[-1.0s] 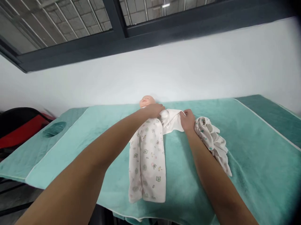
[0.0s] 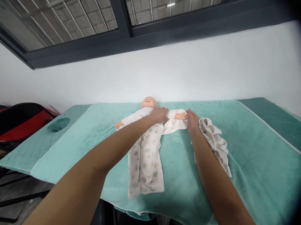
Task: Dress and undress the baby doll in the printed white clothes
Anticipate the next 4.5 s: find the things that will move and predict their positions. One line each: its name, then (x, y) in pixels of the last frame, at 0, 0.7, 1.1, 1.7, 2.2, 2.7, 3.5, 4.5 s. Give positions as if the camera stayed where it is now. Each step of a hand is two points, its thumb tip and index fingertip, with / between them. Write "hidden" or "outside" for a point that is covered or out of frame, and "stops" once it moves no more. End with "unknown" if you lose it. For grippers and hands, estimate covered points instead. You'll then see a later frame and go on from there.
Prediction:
white baby pants with pale prints: (146, 159) (129, 153) (126, 153) (131, 163) (138, 162) (141, 168) (142, 188) outside
white baby shirt with pale prints: (174, 124) (161, 122) stops
left hand: (169, 119)/(167, 112) (135, 127)/(134, 120) (136, 129)/(135, 124) (134, 143)/(134, 132) (137, 142)/(136, 136) (134, 151)/(133, 149) (140, 205)/(136, 165) outside
right hand: (189, 110)/(184, 113) (155, 129)/(159, 116) (153, 131)/(157, 122) (155, 140)/(160, 134) (155, 138)/(161, 138) (157, 148)/(163, 150) (155, 195)/(159, 166) outside

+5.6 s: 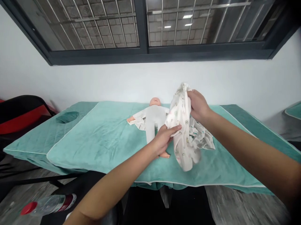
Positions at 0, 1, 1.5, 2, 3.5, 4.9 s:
baby doll: (155, 117) (155, 117) (155, 118) (148, 111) (116, 113) (116, 113)
white baby pants with pale prints: (181, 125) (143, 138) (136, 151) (136, 151) (146, 137) (116, 160)
white baby shirt with pale prints: (140, 124) (140, 124) (140, 124) (140, 124) (165, 116) (102, 179)
left hand: (183, 127)/(181, 122) (143, 125)/(140, 122) (151, 126)/(151, 126) (143, 116)/(147, 118) (148, 126)/(151, 121) unknown
right hand: (184, 91)/(188, 95) (162, 127)/(159, 122) (158, 106)/(163, 104) (147, 99)/(147, 102) (155, 125)/(156, 127) (179, 135)/(176, 134)

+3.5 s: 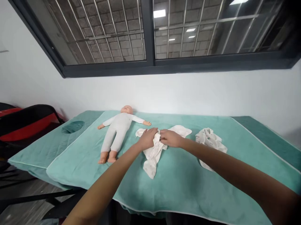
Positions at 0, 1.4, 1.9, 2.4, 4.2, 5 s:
white baby pants with pale prints: (152, 156) (116, 208) (116, 208) (116, 208) hidden hidden
white baby shirt with pale prints: (174, 133) (100, 213) hidden hidden hidden hidden
white baby shirt with teal prints: (214, 145) (214, 145) (224, 147) (233, 152) (192, 150) (178, 168)
white baby pants with teal prints: (205, 135) (205, 135) (205, 135) (205, 135) hidden (235, 151)
right hand: (162, 140)/(163, 142) (190, 155)/(185, 152) (226, 157)/(227, 148) (257, 147)/(239, 146) unknown

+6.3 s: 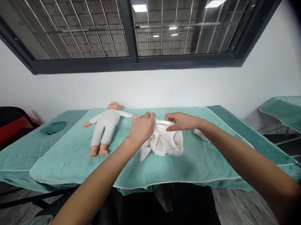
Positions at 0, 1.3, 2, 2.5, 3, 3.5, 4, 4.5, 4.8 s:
white baby shirt with teal prints: (163, 139) (156, 133) (158, 134) (156, 132) (156, 130) (152, 129) stops
left hand: (149, 122)/(152, 119) (140, 119)/(138, 119) (153, 126)/(155, 122) (149, 124)/(149, 118) (149, 123)/(149, 119) (126, 123)/(125, 121) (123, 124)/(123, 124) (129, 127)/(130, 125) (139, 142)/(142, 139)
right hand: (167, 129)/(170, 125) (171, 118)/(171, 116) (173, 118)/(176, 121) (178, 113)/(180, 116) (174, 110)/(174, 110) (154, 131)/(153, 126) (151, 141)/(152, 140) (153, 139)/(153, 138) (170, 138)/(169, 134)

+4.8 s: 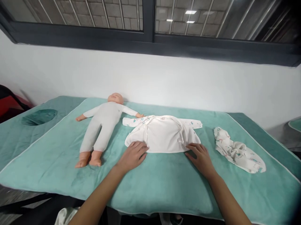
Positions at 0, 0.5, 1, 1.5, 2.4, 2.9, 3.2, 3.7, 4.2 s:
baby doll: (106, 117) (106, 117) (106, 117) (106, 117) (106, 117) (106, 117) (110, 115) (168, 133) (173, 137)
white baby shirt with teal prints: (162, 134) (162, 135) (161, 136) (167, 137) (165, 141) stops
left hand: (145, 153)/(149, 150) (143, 155)/(145, 155) (143, 155)/(145, 155) (143, 154)/(144, 153) (87, 129)/(85, 126) (93, 125)/(102, 128) (95, 125)/(104, 126) (160, 145)/(163, 143) (158, 141)/(159, 140)
right hand: (185, 152)/(184, 146) (196, 153)/(191, 155) (161, 136)/(160, 131) (154, 125)/(154, 122) (134, 111)/(135, 110) (112, 104)/(113, 107) (115, 99)/(115, 102) (167, 110)/(165, 111) unknown

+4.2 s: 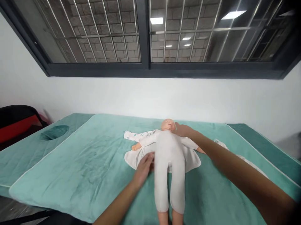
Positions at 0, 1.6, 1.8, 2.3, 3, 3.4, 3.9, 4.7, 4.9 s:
baby doll: (169, 150) (167, 146) (164, 147) (166, 143) (161, 146) (161, 147) (162, 146) (153, 141) (153, 140)
white baby shirt with teal prints: (146, 155) (147, 152) (147, 152) (147, 152) (182, 157) (182, 157) (182, 157) (175, 152) (178, 152)
left hand: (154, 154)/(155, 153) (149, 131)/(150, 134) (145, 130)/(146, 133) (148, 133)/(148, 136) (168, 128)/(166, 129) (155, 148)/(151, 140) (171, 137)/(172, 132) (168, 133)/(172, 133) (171, 134)/(174, 134)

